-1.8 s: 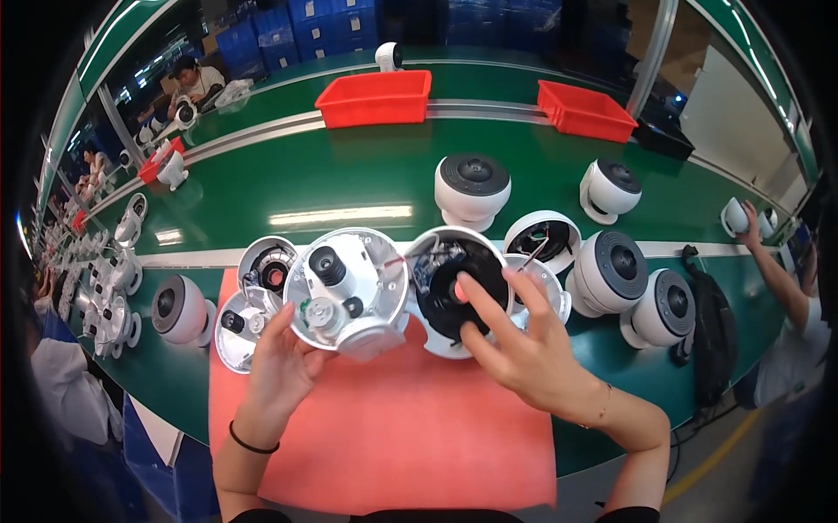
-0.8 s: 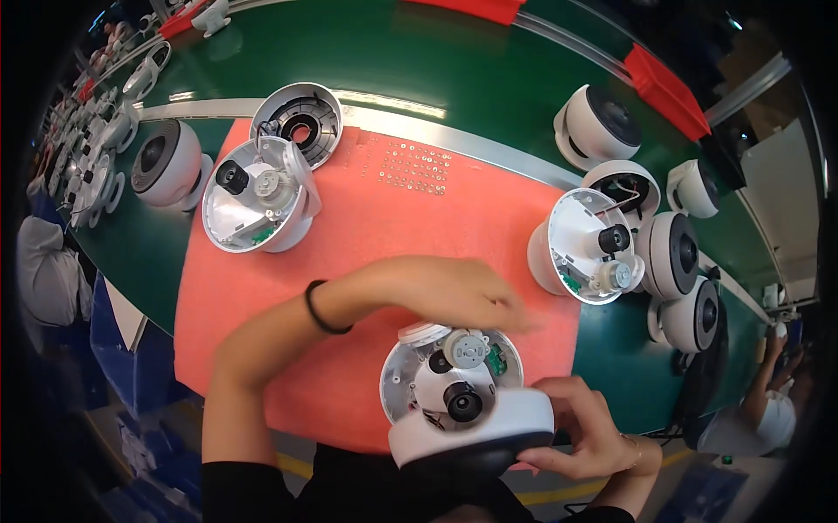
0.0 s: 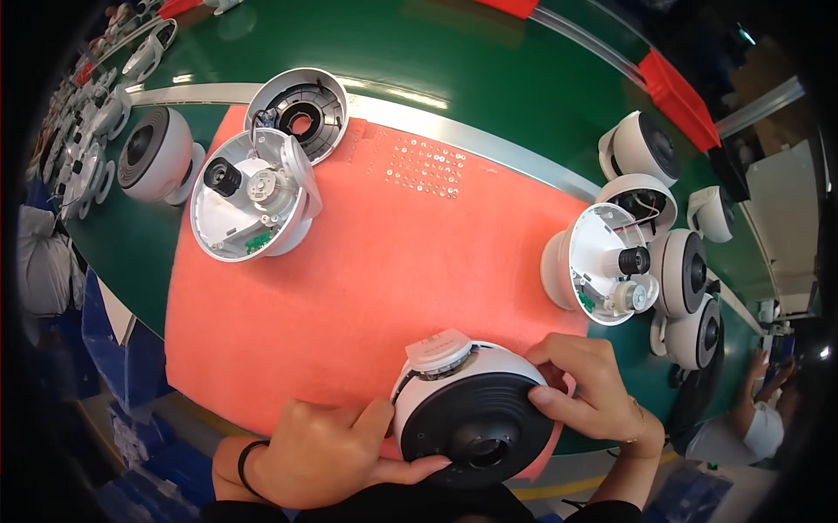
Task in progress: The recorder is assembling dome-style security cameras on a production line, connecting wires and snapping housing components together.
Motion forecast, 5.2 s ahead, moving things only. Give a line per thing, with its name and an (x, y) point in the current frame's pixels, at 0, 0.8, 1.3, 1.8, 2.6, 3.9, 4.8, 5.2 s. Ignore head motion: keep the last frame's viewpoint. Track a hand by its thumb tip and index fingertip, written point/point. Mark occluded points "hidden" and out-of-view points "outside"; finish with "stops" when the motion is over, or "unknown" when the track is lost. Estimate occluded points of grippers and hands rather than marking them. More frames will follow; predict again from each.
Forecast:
white dome camera with black face: (471, 409) (471, 407) (467, 410) (551, 384) (536, 68) (643, 141) stops
white dome camera with black face: (608, 256) (608, 256) (608, 256) (608, 256) (608, 256) (547, 213) (500, 293) (522, 364)
left hand: (432, 462)/(365, 436) (419, 453)/(360, 433) (436, 451)/(429, 363) (398, 341)/(397, 200) (469, 24)/(484, 47) (471, 184)/(480, 188) (391, 281)/(375, 210) (471, 338)/(494, 249)
right hand: (527, 401)/(529, 371) (478, 497)/(484, 481) (501, 426)/(498, 338) (484, 353)/(544, 202) (523, 292)/(560, 170) (606, 283)/(609, 251) (562, 392)/(572, 377) (549, 462)/(551, 425)

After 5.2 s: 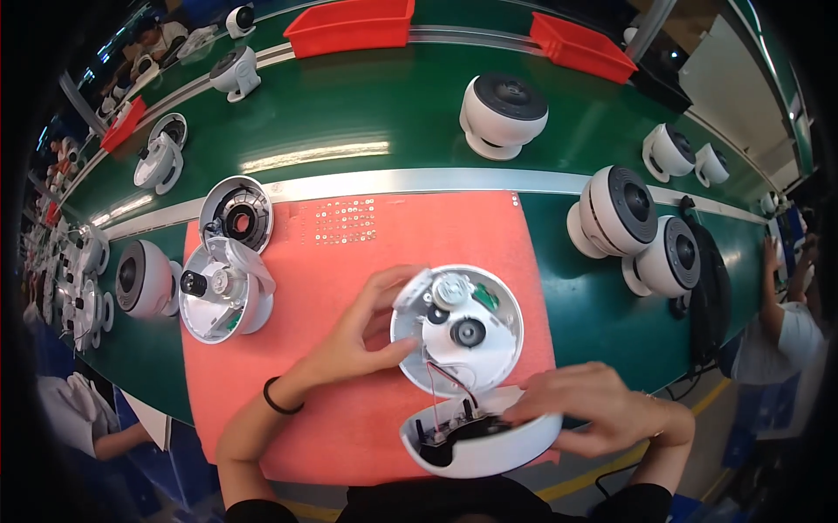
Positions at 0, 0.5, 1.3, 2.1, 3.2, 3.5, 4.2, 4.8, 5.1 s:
white dome camera with black face: (465, 360) (477, 384) (484, 391) (477, 386) (407, 158) (416, 118) (551, 110) stops
white dome camera with black face: (161, 156) (161, 156) (161, 156) (161, 156) (161, 156) (161, 156) (255, 115) (399, 152) (443, 206)
left hand: (419, 351)/(416, 270) (428, 416)/(416, 360) (453, 429)/(388, 391) (441, 418)/(380, 387) (301, 168)/(358, 136) (338, 107)/(382, 101) (259, 125)/(245, 148) (310, 171)/(325, 167) (328, 196)/(355, 196)
right hand: (529, 446)/(506, 408) (521, 399)/(512, 358) (537, 370)/(549, 365) (505, 432)/(492, 401) (404, 270)/(477, 124) (410, 174)/(459, 112) (421, 192)/(423, 177) (503, 187)/(486, 153) (547, 256)/(552, 261)

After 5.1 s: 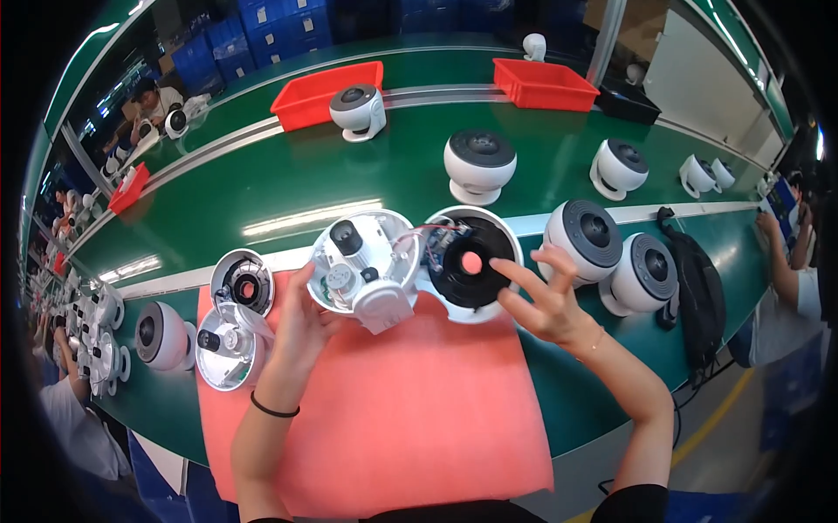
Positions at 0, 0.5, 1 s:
white dome camera with black face: (399, 264) (413, 439) (430, 429)
left hand: (313, 266)/(338, 264) (456, 385)/(447, 391) (382, 448)/(369, 417)
right hand: (511, 293)/(515, 296) (511, 474)/(499, 447) (482, 444)/(481, 414)

